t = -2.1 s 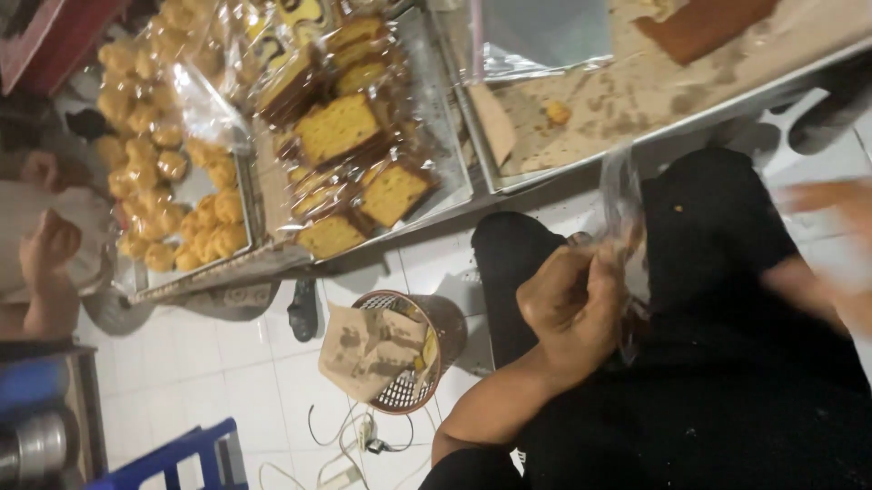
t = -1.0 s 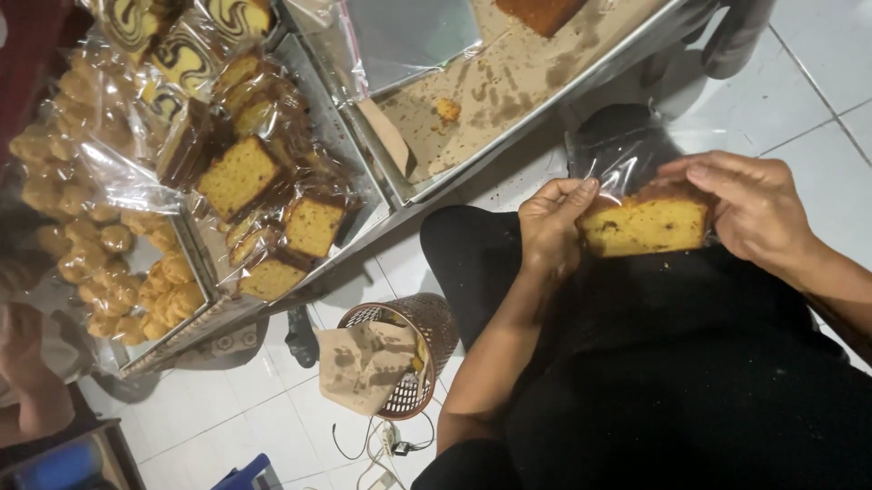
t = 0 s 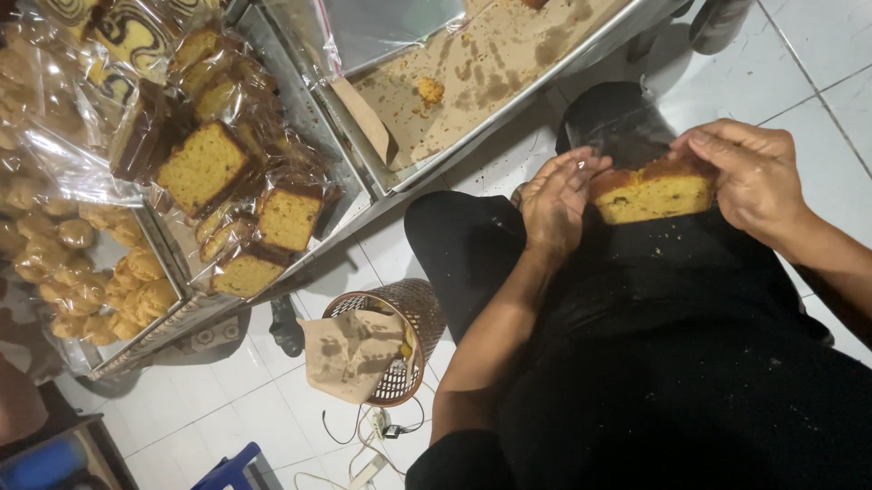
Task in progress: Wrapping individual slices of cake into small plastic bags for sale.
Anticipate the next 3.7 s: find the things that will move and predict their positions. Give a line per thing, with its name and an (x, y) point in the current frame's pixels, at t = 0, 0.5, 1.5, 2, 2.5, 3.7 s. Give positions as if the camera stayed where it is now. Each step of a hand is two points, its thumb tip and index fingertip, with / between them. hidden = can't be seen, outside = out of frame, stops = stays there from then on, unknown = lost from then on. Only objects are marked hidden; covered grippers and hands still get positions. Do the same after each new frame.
yellow cake slice in clear bag: (654, 192) (655, 189) (657, 191) (652, 154) (650, 173) (653, 175)
left hand: (571, 165)/(585, 152) (582, 162)/(592, 155) (589, 158)/(594, 155) (592, 179)/(597, 175) (605, 213)/(604, 206) (594, 180)/(592, 200)
right hand: (699, 142)/(683, 145) (709, 131)/(695, 141) (710, 134)/(702, 141) (733, 161)/(720, 159) (732, 192)/(724, 193) (716, 173)/(719, 208)

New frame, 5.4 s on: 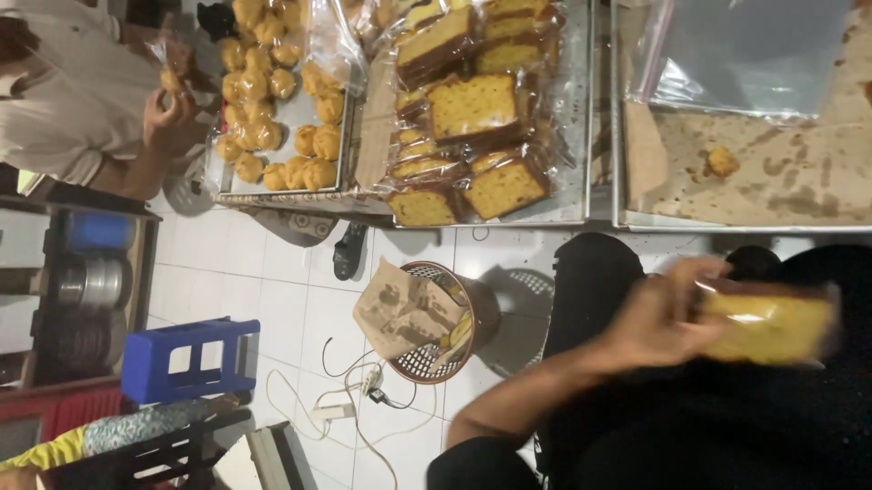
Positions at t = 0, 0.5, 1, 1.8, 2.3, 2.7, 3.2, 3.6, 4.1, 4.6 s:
yellow cake slice in clear bag: (766, 324) (442, 90) (459, 70) stops
clear plastic bag: hidden hidden hidden (766, 40) (763, 60) outside (863, 131) (871, 196) outside (857, 262)
left hand: (721, 331)/(720, 269) (430, 104)/(449, 66) (534, 126)/(537, 59) (686, 78)/(678, 80) (694, 87)/(682, 59) (810, 77)/(727, 12) (770, 178)/(759, 173) (790, 192)/(793, 128) (789, 180)/(779, 178) (742, 181)/(823, 174)

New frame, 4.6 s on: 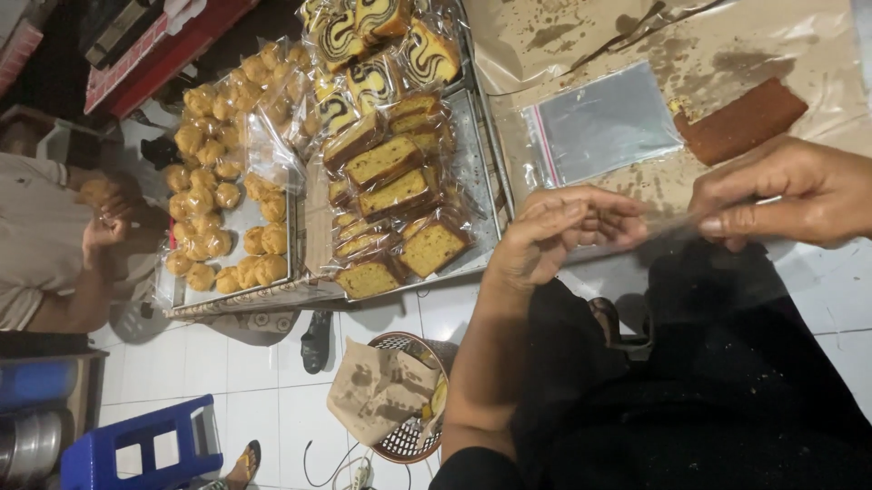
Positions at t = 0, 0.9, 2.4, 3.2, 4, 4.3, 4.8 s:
clear plastic bag: (681, 259) (713, 272) (737, 306) (729, 275) (757, 259) (722, 298) (782, 337)
left hand: (584, 214)/(634, 202) (675, 232)/(677, 247) (723, 256)/(707, 264) (660, 306)/(694, 180) (720, 257)/(721, 250) (734, 269)/(726, 268) (712, 281)/(679, 295)
right hand: (718, 230)/(703, 245) (722, 214)/(702, 217) (754, 220)/(734, 206) (798, 172)/(804, 191) (839, 163)/(867, 89) (770, 250)/(737, 197) (731, 242)/(729, 237)

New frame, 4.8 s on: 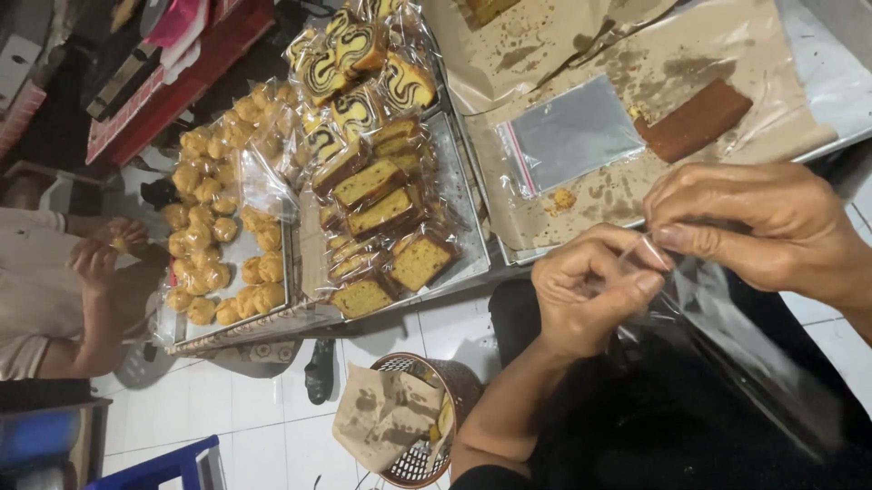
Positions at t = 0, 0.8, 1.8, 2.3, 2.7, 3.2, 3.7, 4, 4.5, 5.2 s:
clear plastic bag: (722, 333) (635, 264) (554, 164) (542, 158) (547, 164) (543, 169) (543, 171) (539, 181) (685, 323) (727, 366)
yellow cake slice with brown crust: hidden hidden outside outside outside outside outside outside (815, 120) outside
left hand: (652, 286)/(625, 301) (594, 247)/(615, 225) (534, 181)/(527, 157) (527, 171)/(525, 159) (529, 179)/(529, 159) (524, 193)/(524, 156) (525, 191)/(523, 164) (522, 190)/(519, 172) (654, 340)/(651, 301) (751, 405)/(752, 358)
right hand: (667, 247)/(664, 244) (688, 275)/(694, 280) outside unknown

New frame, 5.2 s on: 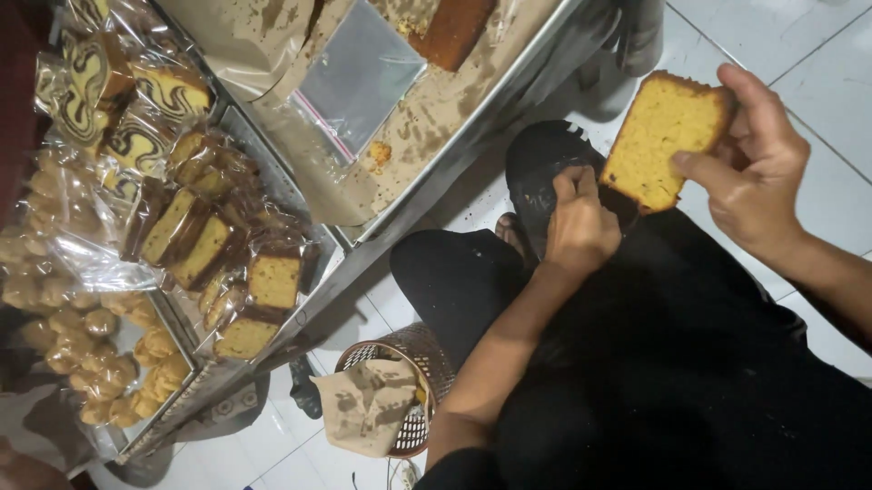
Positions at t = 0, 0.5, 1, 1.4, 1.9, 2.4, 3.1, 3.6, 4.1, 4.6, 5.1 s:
clear plastic bag: (572, 191) (571, 196) (575, 191) (585, 210) (600, 231) (585, 239) (569, 254) (568, 257) (572, 258) (571, 252) (579, 206)
yellow cake slice with brown crust: (665, 142) (662, 163) (646, 184) (635, 202) (636, 207) (629, 215) (626, 228) (620, 237) (617, 241) (606, 233) (620, 202)
left hand: (602, 215)/(590, 170) (596, 211)/(584, 178) (584, 207)/(583, 175) (589, 210)/(586, 174) (587, 196)/(587, 184) (584, 199)/(588, 168) (570, 208)/(566, 214) (574, 198)/(577, 205) (577, 195)/(579, 211) (582, 183)/(587, 188) (626, 306)/(591, 200)
right hand: (686, 154)/(719, 71) (679, 179)/(701, 100) (662, 198)/(669, 128) (656, 216)/(646, 150) (647, 205)/(642, 155) (645, 216)/(634, 171) (641, 229)/(621, 186) (635, 237)/(611, 198) (625, 233)/(598, 204) (600, 234)/(595, 188) (627, 190)/(627, 158)

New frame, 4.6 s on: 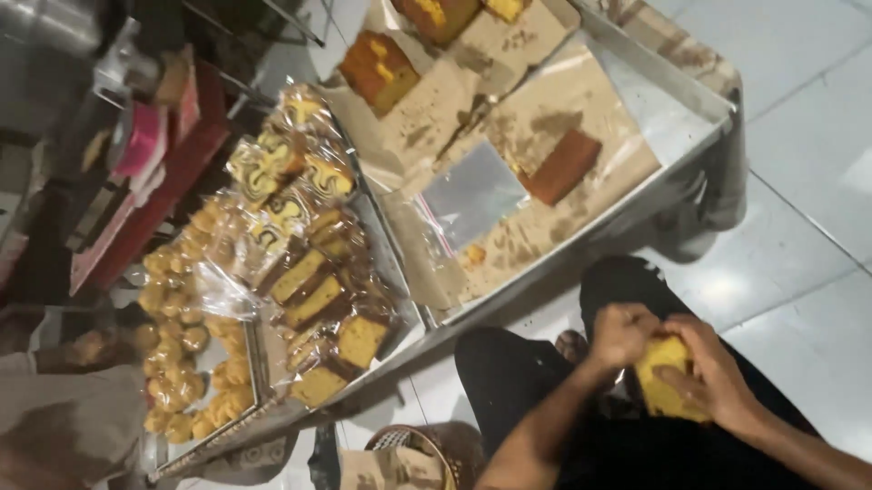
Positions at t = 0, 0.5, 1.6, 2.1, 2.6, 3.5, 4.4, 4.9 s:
clear plastic bag: (629, 385) (644, 342) (688, 377) (682, 387) (684, 426) outside (706, 428) (712, 401)
yellow cake slice with brown crust: (668, 377) (685, 351) (680, 335) (676, 344) (676, 366) (702, 455) (694, 390) (690, 368)
left hand: (650, 323)/(654, 329) (680, 447)/(657, 339) (634, 365)/(622, 366) (637, 384)/(581, 317) (634, 415)/(631, 401) (629, 477)/(633, 464) (622, 377)/(621, 361) (627, 357)/(626, 352)
right hand: (661, 376)/(662, 331) (694, 342)/(697, 312) (741, 362)/(720, 302) (751, 369)/(752, 310) (768, 392)/(760, 372) (812, 424)/(800, 421) (738, 337)/(729, 340) (714, 327)/(709, 322)

